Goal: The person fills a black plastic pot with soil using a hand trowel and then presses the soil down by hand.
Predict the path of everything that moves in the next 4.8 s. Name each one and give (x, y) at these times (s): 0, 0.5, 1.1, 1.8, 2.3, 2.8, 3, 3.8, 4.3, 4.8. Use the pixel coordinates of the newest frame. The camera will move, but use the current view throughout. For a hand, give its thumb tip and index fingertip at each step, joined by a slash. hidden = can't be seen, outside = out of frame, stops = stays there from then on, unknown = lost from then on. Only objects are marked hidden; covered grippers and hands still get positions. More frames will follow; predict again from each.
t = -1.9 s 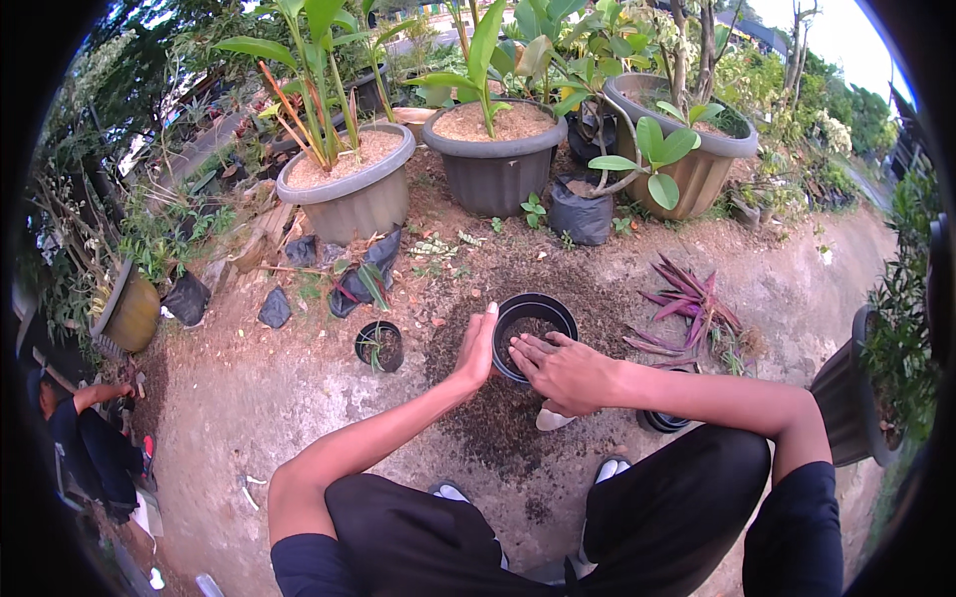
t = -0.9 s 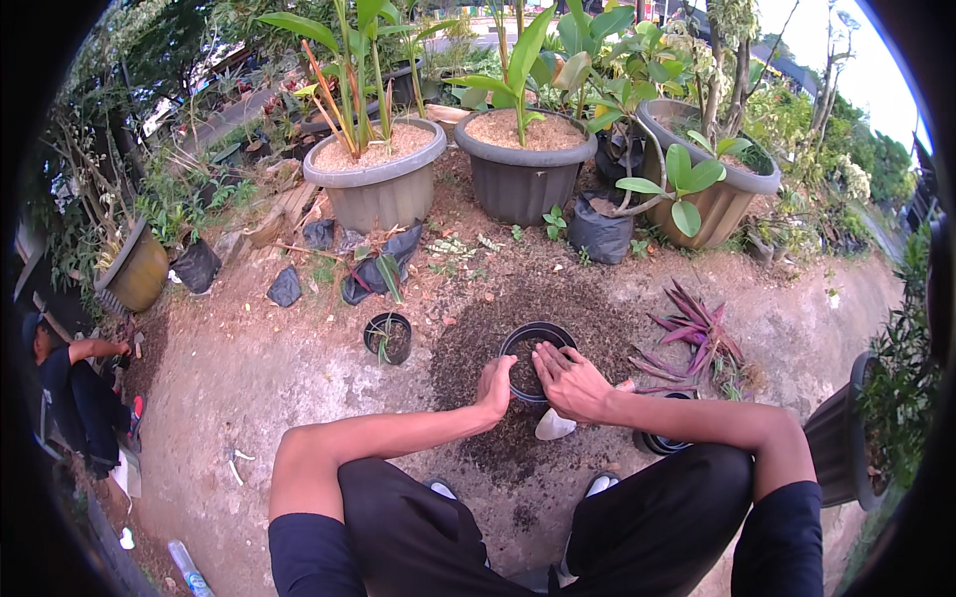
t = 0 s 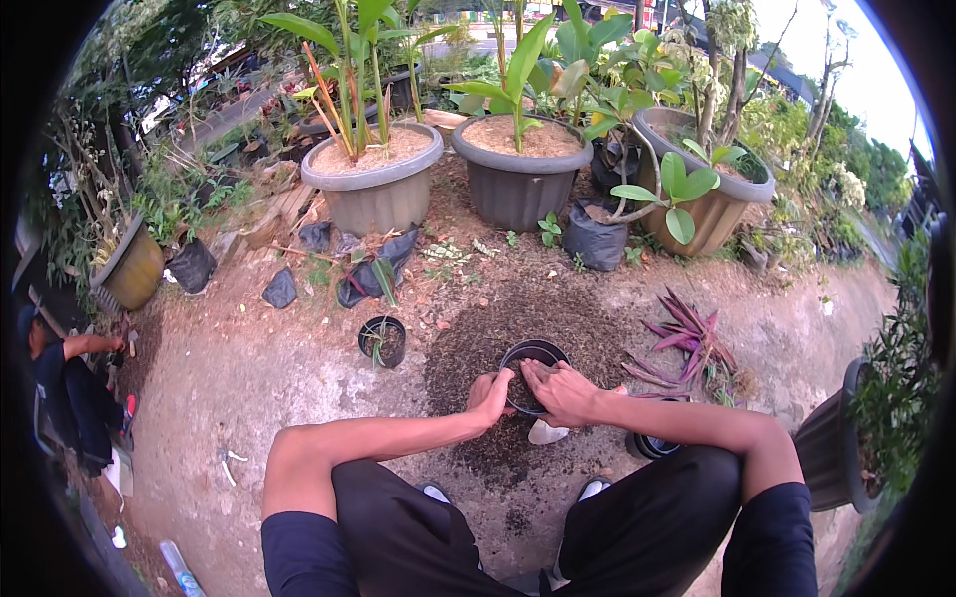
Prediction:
black plastic pot with soil: (533, 378) (535, 374) (534, 377) (526, 361) (522, 359) (522, 362) (534, 364) (535, 370) (537, 368) (534, 357)
left hand: (507, 368)/(508, 386) (508, 363)/(509, 375) (505, 360)/(514, 378) (502, 352)/(508, 365) (495, 352)/(504, 367) (493, 354)/(506, 374) (503, 356)/(502, 376) (504, 358)/(503, 379) (507, 358)/(503, 374) (500, 346)/(503, 376)
right hand: (546, 414)/(528, 363) (547, 409)/(523, 360) (539, 408)/(511, 375) (538, 402)/(518, 376) (543, 392)/(530, 366) (539, 400)/(528, 356) (547, 395)/(534, 352) (547, 405)/(528, 351) (548, 404)/(525, 351) (539, 392)/(530, 351)

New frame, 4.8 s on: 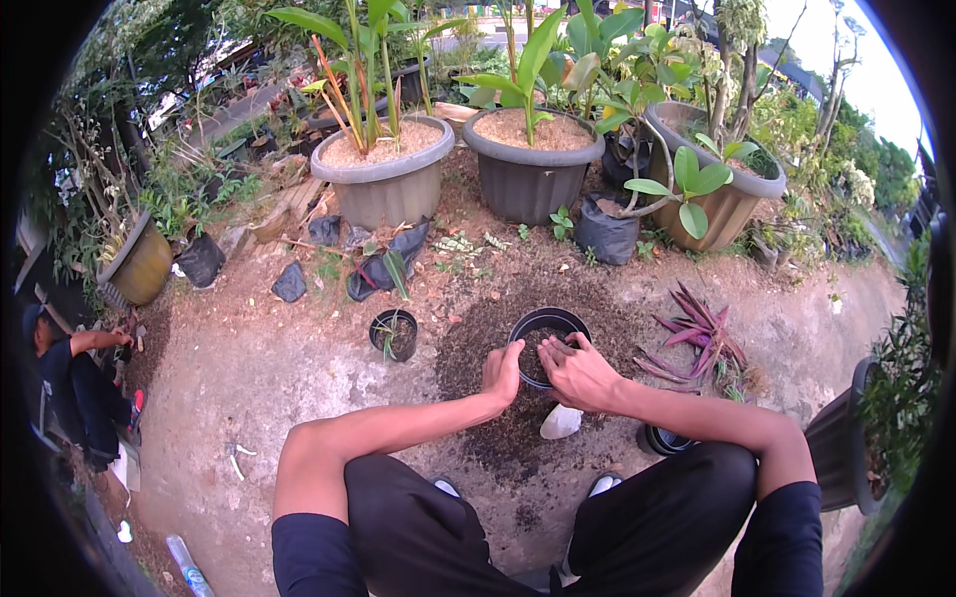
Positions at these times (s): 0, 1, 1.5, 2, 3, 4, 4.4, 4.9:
left hand: (514, 338)/(517, 369) (508, 337)/(518, 354) (505, 336)/(516, 354) (508, 332)/(517, 349) (505, 329)/(516, 356) (512, 347)/(516, 367) (514, 353)/(512, 369) (515, 354)/(511, 373)
right hand: (553, 385)/(545, 344) (549, 376)/(555, 365) (547, 378)/(551, 369) (543, 380)/(546, 366) (543, 379)/(532, 359) (548, 390)/(528, 372) (553, 398)/(530, 378) (551, 404)/(530, 383)

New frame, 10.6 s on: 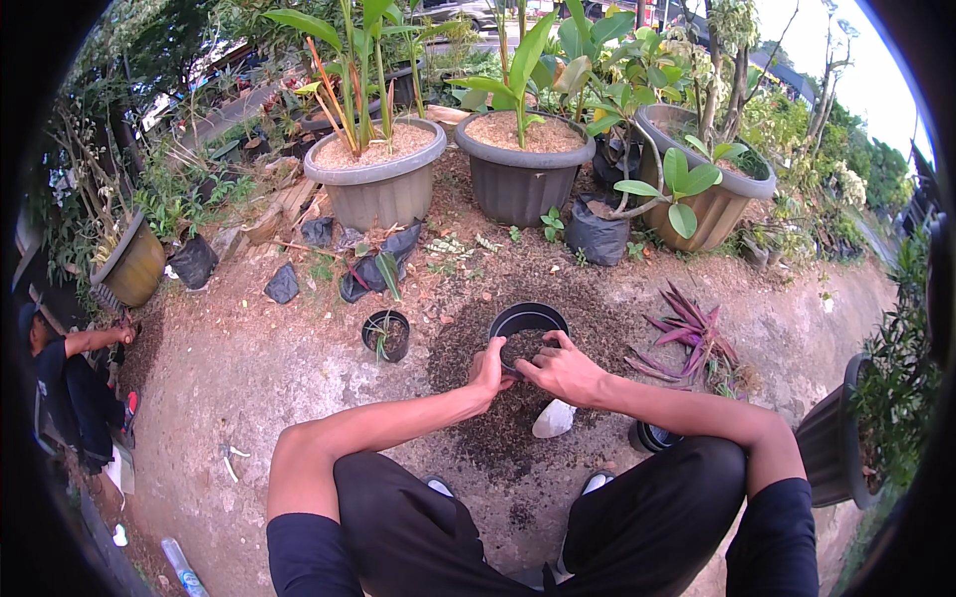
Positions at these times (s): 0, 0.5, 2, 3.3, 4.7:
left hand: (500, 333)/(510, 360) (504, 340)/(508, 356) (512, 343)/(510, 361) stops

